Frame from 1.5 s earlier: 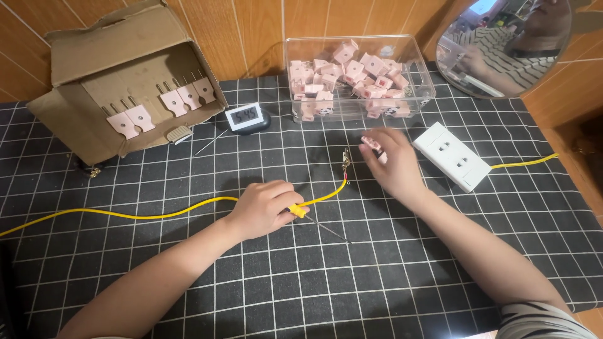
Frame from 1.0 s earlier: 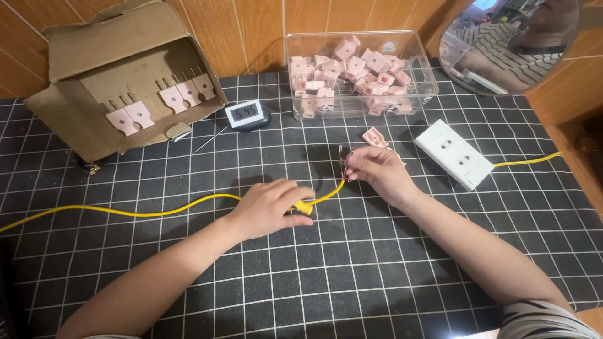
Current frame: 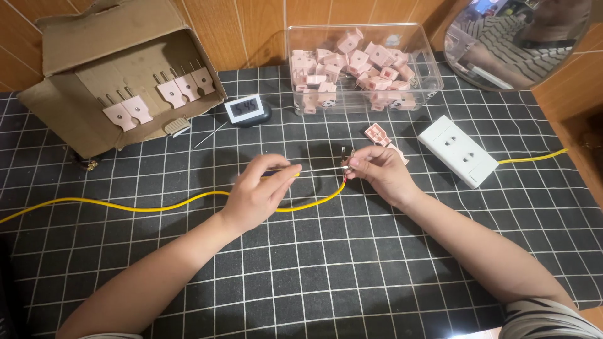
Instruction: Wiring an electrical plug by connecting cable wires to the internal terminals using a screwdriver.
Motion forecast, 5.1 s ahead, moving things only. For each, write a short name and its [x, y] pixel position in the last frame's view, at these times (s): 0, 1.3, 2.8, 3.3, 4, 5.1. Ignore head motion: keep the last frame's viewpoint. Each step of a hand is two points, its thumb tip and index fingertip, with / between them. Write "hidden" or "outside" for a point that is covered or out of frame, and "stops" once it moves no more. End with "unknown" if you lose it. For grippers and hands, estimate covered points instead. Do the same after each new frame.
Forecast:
yellow-handled screwdriver: [300, 173] [308, 210] [297, 179] [295, 168] [298, 172] [295, 173]
metal plug prong terminal: [344, 158] [346, 153] [325, 137] stops
left hand: [291, 177]/[300, 169] [301, 208]/[306, 199] [297, 186]/[302, 171] [291, 173]/[296, 163] [288, 177]/[301, 173] [291, 172]/[296, 166]

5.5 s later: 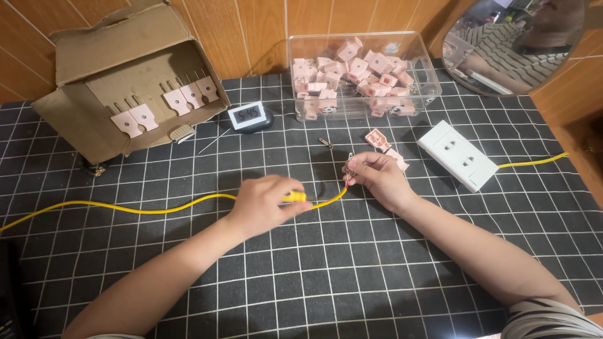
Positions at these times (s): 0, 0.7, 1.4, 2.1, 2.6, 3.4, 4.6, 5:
yellow-handled screwdriver: [300, 197] [294, 190] [297, 243] [284, 227] [297, 249] [300, 247] [301, 168] [300, 179]
yellow cable with stripped wires: [179, 208] [163, 187] stops
pink plug housing half: [399, 160] [399, 160] [399, 160] [360, 160] [331, 203] [330, 214] [354, 161] [355, 166]
metal plug prong terminal: [349, 165] [353, 161] [322, 218] [314, 196] [325, 208] [325, 209] [351, 154] [345, 158]
left hand: [307, 204]/[302, 189] [294, 189]/[295, 179] [310, 214]/[315, 212] [301, 199]/[307, 194] [310, 215]/[318, 211] [310, 212]/[321, 209] [294, 181]/[294, 170] [297, 185]/[294, 177]
right hand: [349, 163]/[347, 163] [357, 158]/[352, 160] [335, 226]/[324, 212] [366, 174]/[359, 163] [334, 216]/[333, 224] [321, 219]/[338, 235] [347, 162]/[344, 172] [344, 166]/[344, 176]

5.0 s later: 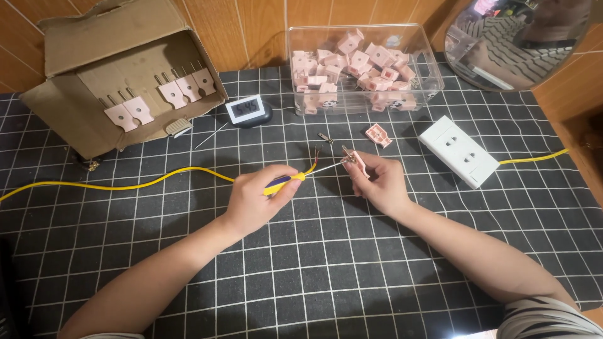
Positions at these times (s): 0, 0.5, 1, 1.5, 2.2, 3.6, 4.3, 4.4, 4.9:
yellow-handled screwdriver: [301, 176] [302, 178] [303, 178] [306, 179] [308, 185] [295, 202] stops
pink plug housing half: [358, 163] [357, 164] [354, 168] [354, 167] [353, 169] [351, 139] [349, 138] [351, 137] [356, 140]
metal plug prong terminal: [348, 154] [346, 155] [343, 159] [343, 158] [343, 161] [351, 126] [349, 124] [351, 124] [358, 124]
left hand: [298, 182]/[296, 174] [300, 185]/[300, 175] [299, 185]/[307, 180] [301, 190]/[311, 177] [302, 194]/[315, 185] unknown
right hand: [347, 163]/[346, 173] [347, 166]/[344, 171] [348, 171]/[346, 161] [348, 170]/[347, 162] [347, 173]/[347, 166] [350, 130]/[336, 142] [350, 128]/[335, 141] [352, 129]/[339, 141] [358, 131]/[343, 143]

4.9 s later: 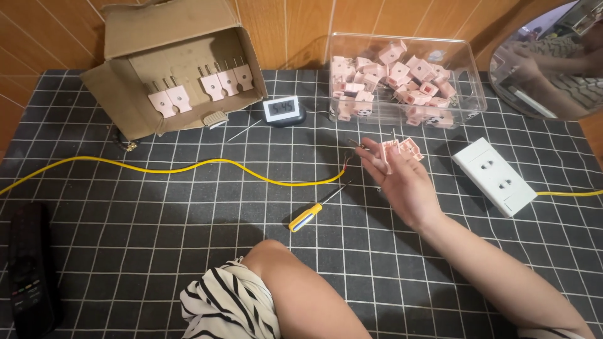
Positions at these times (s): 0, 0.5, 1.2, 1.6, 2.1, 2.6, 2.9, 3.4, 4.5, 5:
yellow-handled screwdriver: [318, 206] [318, 206] [318, 206] [318, 206] [318, 206] [318, 206] [318, 209] [325, 146] [336, 177] [343, 174]
pink plug housing half: [390, 154] [388, 157] [383, 168] [362, 180] [357, 193] [369, 171] [379, 162] [387, 157] [375, 168] [378, 164]
metal plug prong terminal: [357, 145] [353, 147] [345, 162] [346, 174] [344, 188] [359, 162] [372, 149] [381, 146] [368, 157] [370, 154]
metal plug prong terminal: [394, 138] [392, 141] [389, 153] [363, 166] [352, 180] [370, 159] [384, 149] [394, 147] [377, 157] [378, 153]
right hand: [393, 146]/[375, 156] [391, 151]/[373, 164] [388, 162]/[370, 174] [362, 173]/[350, 190] [353, 188]/[348, 206] [363, 168]/[358, 183] [375, 154]/[367, 167] [385, 153]/[374, 159] [369, 167]/[363, 178] [373, 164]/[367, 176]

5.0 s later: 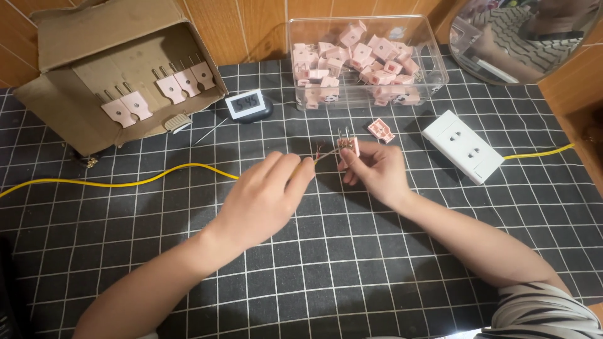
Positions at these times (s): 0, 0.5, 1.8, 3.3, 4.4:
yellow-handled screwdriver: [311, 163] [315, 177] [297, 159] stops
pink plug housing half: [349, 149] [386, 121] [350, 155] [338, 165] [336, 164]
pink plug housing half: [381, 130] [380, 132] [339, 161] [326, 167] [321, 169]
metal plug prong terminal: [341, 139] [378, 114] [338, 144] [335, 151] [331, 154]
metal plug prong terminal: [348, 137] [386, 111] [346, 140] [343, 150] [339, 152]
left hand: [306, 172]/[312, 164] [309, 186]/[308, 178] [318, 177]/[324, 158] [325, 180]/[320, 147] [329, 187]/[319, 149]
right hand: [344, 149]/[340, 162] [379, 122]/[380, 128] [343, 158]/[336, 157] [333, 158]/[321, 165] [333, 158]/[323, 164]

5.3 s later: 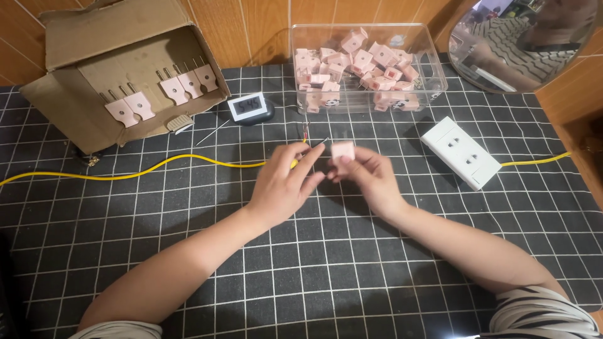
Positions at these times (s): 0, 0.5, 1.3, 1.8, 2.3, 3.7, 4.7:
pink plug housing half: [343, 154] [360, 144] [337, 158] [326, 165] [321, 169] [326, 183] [324, 179]
pink plug housing half: [343, 151] [360, 140] [337, 155] [321, 165] [320, 166] [326, 186] [324, 181]
left hand: [321, 175]/[323, 150] [288, 167]/[296, 163] [283, 173]/[287, 172] [314, 176]/[313, 172] [320, 172]/[303, 132] [325, 187]/[316, 148] [324, 184]/[311, 142]
right hand: [342, 156]/[333, 153] [360, 142]/[350, 143] [332, 162]/[329, 150] [320, 179]/[317, 155] [332, 184]/[325, 155] [333, 176]/[324, 178] [320, 191]/[316, 176]

